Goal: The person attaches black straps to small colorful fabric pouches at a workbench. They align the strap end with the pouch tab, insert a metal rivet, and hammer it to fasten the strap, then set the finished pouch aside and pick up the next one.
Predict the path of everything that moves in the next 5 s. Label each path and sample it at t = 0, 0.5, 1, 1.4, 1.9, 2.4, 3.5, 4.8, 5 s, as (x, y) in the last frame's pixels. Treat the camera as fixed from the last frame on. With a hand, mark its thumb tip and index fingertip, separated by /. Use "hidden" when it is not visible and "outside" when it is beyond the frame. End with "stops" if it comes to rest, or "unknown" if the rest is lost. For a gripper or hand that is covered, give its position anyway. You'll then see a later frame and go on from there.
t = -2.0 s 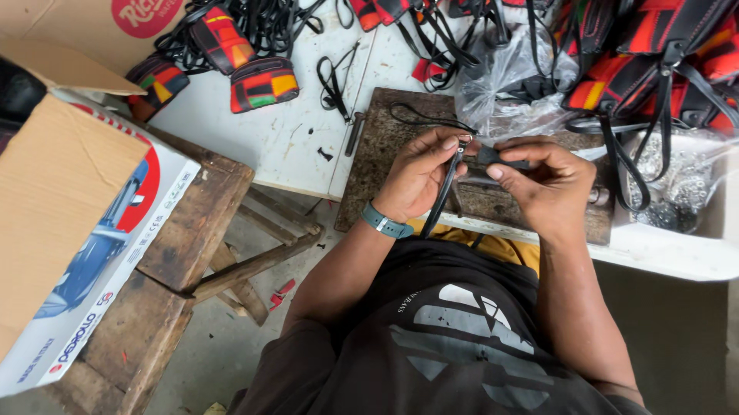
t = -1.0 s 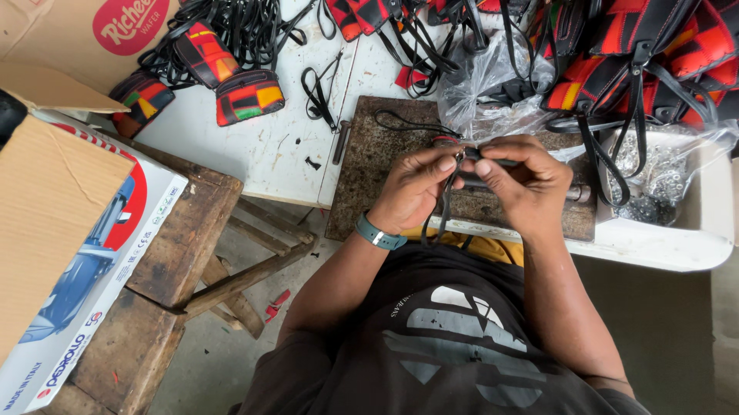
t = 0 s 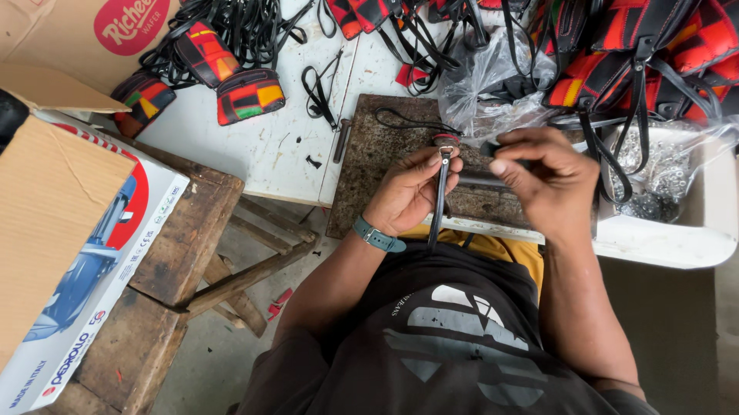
black wrist strap with metal ring: (439, 198) (441, 212) (428, 210) (430, 215) (448, 217) (464, 221) (475, 222) (466, 187) (464, 188)
small black leather tab: (492, 149) (479, 178) (468, 182) (476, 179) (487, 182) (487, 189) (491, 184) (521, 150) (526, 157)
left hand: (433, 160)/(447, 151) (447, 180)/(456, 165) (455, 191)/(462, 172) (464, 191)/(469, 171) (472, 195)/(479, 174) (478, 201)/(479, 181) (480, 199)/(484, 174) (274, 103)/(249, 59) (270, 94)/(253, 62)
right hand: (492, 162)/(500, 155) (471, 189)/(473, 176) (472, 191)/(480, 186) (479, 181)/(490, 182) (489, 193)/(502, 184) (491, 200)/(503, 197) (503, 199)/(518, 180) (518, 158)/(523, 149) (510, 160)/(516, 153)

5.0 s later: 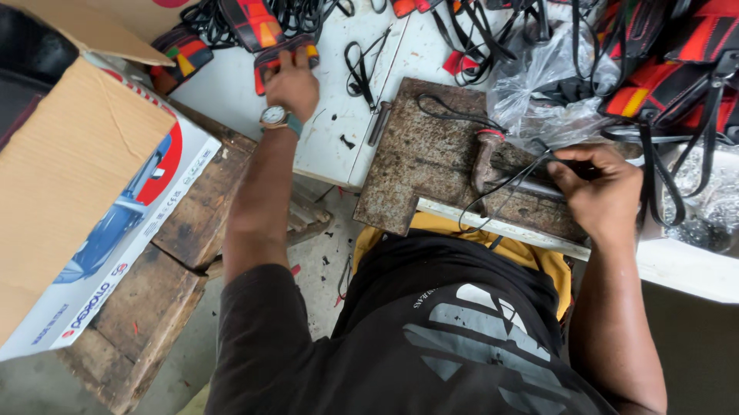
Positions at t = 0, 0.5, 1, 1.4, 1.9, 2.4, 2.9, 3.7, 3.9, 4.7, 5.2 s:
black wrist strap with metal ring: (503, 189) (542, 232) stops
red patchwork pouch with yellow and green patches: (285, 61) (492, 96) (573, 142) (521, 120) (445, 143) (446, 135) (556, 163) (557, 172) (557, 161) (542, 165) (543, 165)
left hand: (310, 67)/(296, 31) (454, 142)/(475, 113) (507, 112)/(514, 76) (486, 111)/(478, 95) (433, 123)/(427, 118) (436, 110)/(432, 101) (563, 135)/(556, 116) (567, 163)/(554, 136) (567, 152)/(550, 124) (549, 160)/(540, 136) (551, 162)/(541, 133)
right hand: (553, 166)/(561, 159) (570, 167)/(593, 124) (560, 192)/(595, 136) (668, 201)/(710, 176) (723, 193)/(731, 189) outside (561, 163)/(560, 161) (561, 183)/(561, 178) (555, 189)/(558, 170) (553, 174)/(555, 161) (563, 163)/(557, 159)

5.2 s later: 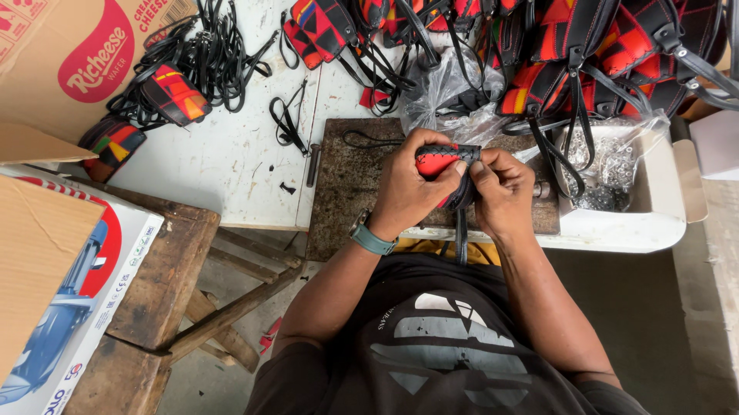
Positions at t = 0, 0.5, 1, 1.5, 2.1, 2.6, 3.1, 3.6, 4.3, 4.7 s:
red patchwork pouch with yellow and green patches: (447, 171) (447, 169) (452, 167) (413, 173) (407, 179) (405, 179) (440, 172) (443, 179) (445, 172) (427, 176)
left hand: (460, 166)/(444, 143) (461, 172)/(446, 146) (461, 171)/(450, 146) (418, 159)/(409, 148) (413, 167)/(408, 151) (410, 168)/(405, 152) (434, 167)/(431, 144) (444, 171)/(446, 145) (445, 166)/(445, 141) (439, 173)/(428, 154)
right hand: (475, 163)/(469, 161) (465, 173)/(474, 181) (516, 174)/(522, 162) (600, 145)/(605, 146) (601, 143)/(613, 129) (619, 129)/(614, 121) (484, 159)/(506, 146) (474, 167)/(491, 160) (472, 176)/(487, 160) (453, 179)/(467, 162)

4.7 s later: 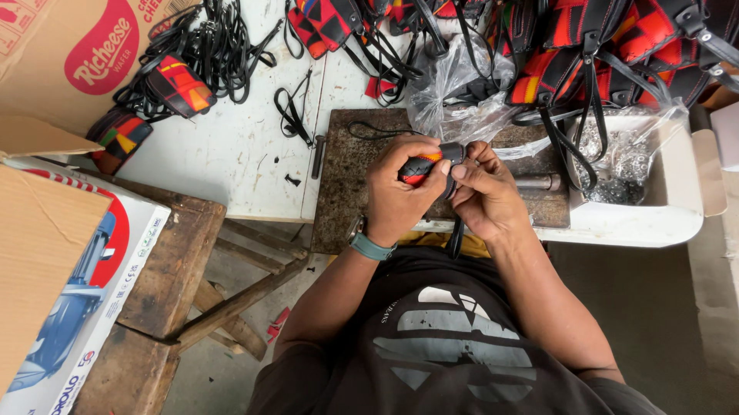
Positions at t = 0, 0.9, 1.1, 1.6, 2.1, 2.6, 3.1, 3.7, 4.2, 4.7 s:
black wrist strap with metal ring: (457, 235) (457, 235) (457, 235) (447, 174) (458, 176) (485, 198) (438, 207) (444, 220) (435, 235) (420, 247)
small black leather tab: hidden hidden hidden (483, 121) (498, 115) (441, 135) (437, 141) (438, 147) (418, 170) (408, 185)
red patchwork pouch with yellow and green patches: (432, 167) (432, 168) (399, 174) (360, 183) (358, 162) (401, 112) (420, 119) (423, 128) (415, 145) (409, 150)
left hand: (444, 164)/(432, 145) (441, 139)/(446, 127) (390, 170)/(386, 154) (375, 219)/(374, 201) (367, 193)/(368, 181) (424, 150)/(422, 136) (422, 139)/(430, 130) (429, 155)/(435, 149) (419, 167)/(423, 159) (410, 185)/(414, 169)
right hand: (459, 171)/(474, 153) (485, 131)/(504, 105) (478, 167)/(480, 143) (494, 120)/(490, 113) (507, 115)/(504, 108) (461, 134)/(463, 131) (454, 145)/(456, 136) (452, 151)/(456, 154) (574, 144)/(575, 137) (626, 155)/(635, 160)

